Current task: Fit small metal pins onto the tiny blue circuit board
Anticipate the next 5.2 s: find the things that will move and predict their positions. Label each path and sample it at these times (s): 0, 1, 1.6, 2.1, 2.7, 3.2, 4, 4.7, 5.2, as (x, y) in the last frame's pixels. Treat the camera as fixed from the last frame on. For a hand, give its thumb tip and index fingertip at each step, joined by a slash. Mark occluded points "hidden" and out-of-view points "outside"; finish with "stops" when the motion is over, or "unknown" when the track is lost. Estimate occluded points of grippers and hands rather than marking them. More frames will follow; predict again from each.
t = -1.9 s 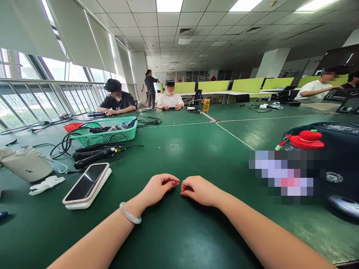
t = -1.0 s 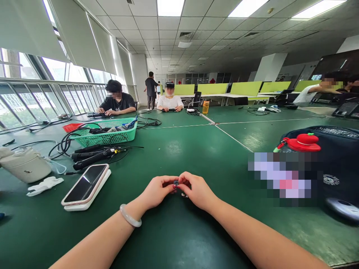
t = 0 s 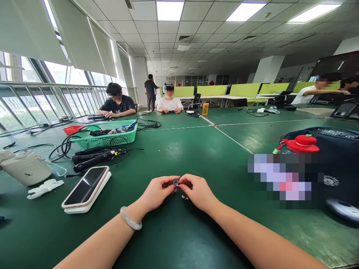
tiny blue circuit board: (176, 183) (176, 184) (169, 180) (168, 179) (170, 181) (172, 183) stops
left hand: (177, 187)/(182, 179) (176, 188)/(181, 183) (173, 182)/(173, 176) (170, 181)/(173, 178) (171, 183)/(173, 176) (173, 185)/(173, 179) (174, 186)/(175, 180) (175, 189)/(175, 183) (174, 190)/(175, 183)
right hand: (180, 185)/(178, 186) (180, 190)/(180, 189) (181, 195)/(181, 197) (175, 201)/(173, 194) (180, 198)/(179, 193) (184, 194)/(183, 197) (187, 188)/(180, 189) (189, 184)/(184, 183) (192, 187)/(190, 189)

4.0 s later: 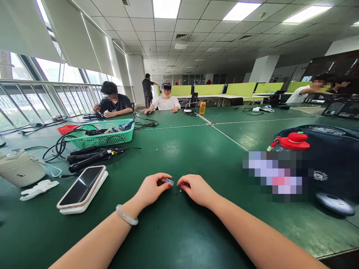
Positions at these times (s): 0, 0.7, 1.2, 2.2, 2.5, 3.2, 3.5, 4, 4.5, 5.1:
left hand: (171, 184)/(172, 179) (171, 187)/(172, 181) (171, 188)/(172, 181) (175, 192)/(175, 185) (174, 191)/(174, 184) (174, 186)/(172, 179) (173, 187)/(171, 180) (173, 188)/(172, 182) (176, 194)/(172, 188) (176, 192)/(172, 186)
right hand: (184, 186)/(177, 187) (186, 182)/(181, 181) (189, 185)/(187, 187) (177, 185)/(175, 188) (179, 183)/(176, 186) (186, 191)/(187, 194) (184, 191)/(186, 193) (185, 188)/(186, 192) (180, 183)/(178, 187) (176, 186)/(173, 189)

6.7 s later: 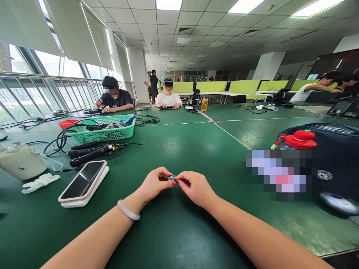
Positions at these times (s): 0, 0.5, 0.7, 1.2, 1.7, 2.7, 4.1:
left hand: (177, 184)/(171, 178) (178, 185)/(171, 179) (178, 186)/(171, 179) (174, 178)/(171, 175) (177, 184)/(174, 178) stops
right hand: (179, 181)/(176, 183) (179, 181)/(175, 183) (178, 181)/(175, 182) (184, 177)/(176, 173) (185, 182)/(185, 182) (183, 173)/(183, 177) (180, 179)/(177, 181)

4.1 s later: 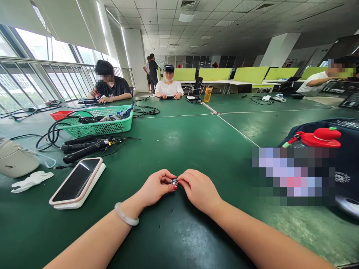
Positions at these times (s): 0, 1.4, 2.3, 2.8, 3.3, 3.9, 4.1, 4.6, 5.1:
tiny blue circuit board: (174, 182) (173, 181) (173, 182) hidden hidden hidden hidden hidden (170, 175)
left hand: (178, 187)/(175, 181) (175, 182)/(178, 177) (177, 181)/(177, 177) (135, 168)/(140, 163) (119, 167)/(120, 165) (122, 165)/(120, 164) (121, 161)/(121, 161) (137, 160)/(138, 157) (175, 178)/(177, 171)
right hand: (181, 180)/(178, 182) (178, 184)/(180, 182) (174, 186)/(178, 183) (187, 172)/(185, 176) (192, 172)/(190, 177) (191, 174)/(189, 179) (191, 174)/(189, 178) (189, 177)/(186, 182) (183, 187)/(180, 185)

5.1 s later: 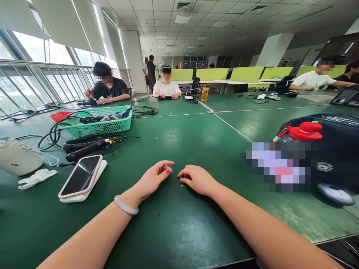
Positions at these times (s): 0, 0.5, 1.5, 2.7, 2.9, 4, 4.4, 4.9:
tiny blue circuit board: (168, 169) (168, 174) (175, 174) (171, 174) (170, 176) (173, 179) (171, 176) (172, 177)
left hand: (172, 171)/(174, 165) (171, 169)/(173, 170) (175, 179)/(180, 171) (172, 177)/(172, 172) (172, 179)/(172, 174) (177, 187)/(174, 180) (175, 182)/(170, 176) (175, 183)/(171, 176)
right hand: (181, 181)/(178, 179) (182, 179)/(182, 182) (179, 175)/(179, 178) (183, 183)/(184, 187) (182, 181)/(182, 184) (177, 181)/(175, 184) (182, 180)/(182, 180) (184, 176)/(183, 181)

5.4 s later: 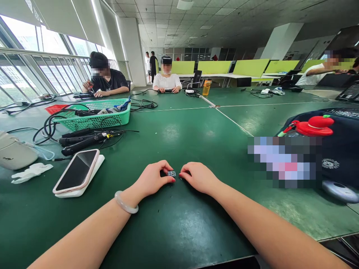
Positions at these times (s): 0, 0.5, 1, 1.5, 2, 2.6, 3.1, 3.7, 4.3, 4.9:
left hand: (175, 179)/(171, 173) (175, 180)/(172, 173) (175, 179)/(172, 173) (176, 180)/(174, 174) (176, 180)/(173, 172) (171, 172)/(168, 168) (175, 175)/(169, 170) (175, 174)/(169, 169) (176, 176)/(169, 171) (176, 177)/(170, 171)
right hand: (181, 173)/(182, 177) (183, 168)/(182, 173) (182, 171)/(181, 174) (175, 174)/(177, 175) (174, 173)/(180, 170) (172, 185)/(171, 187) (177, 171)/(177, 174) (183, 173)/(182, 172) (178, 171)/(180, 175) (184, 178)/(183, 177)

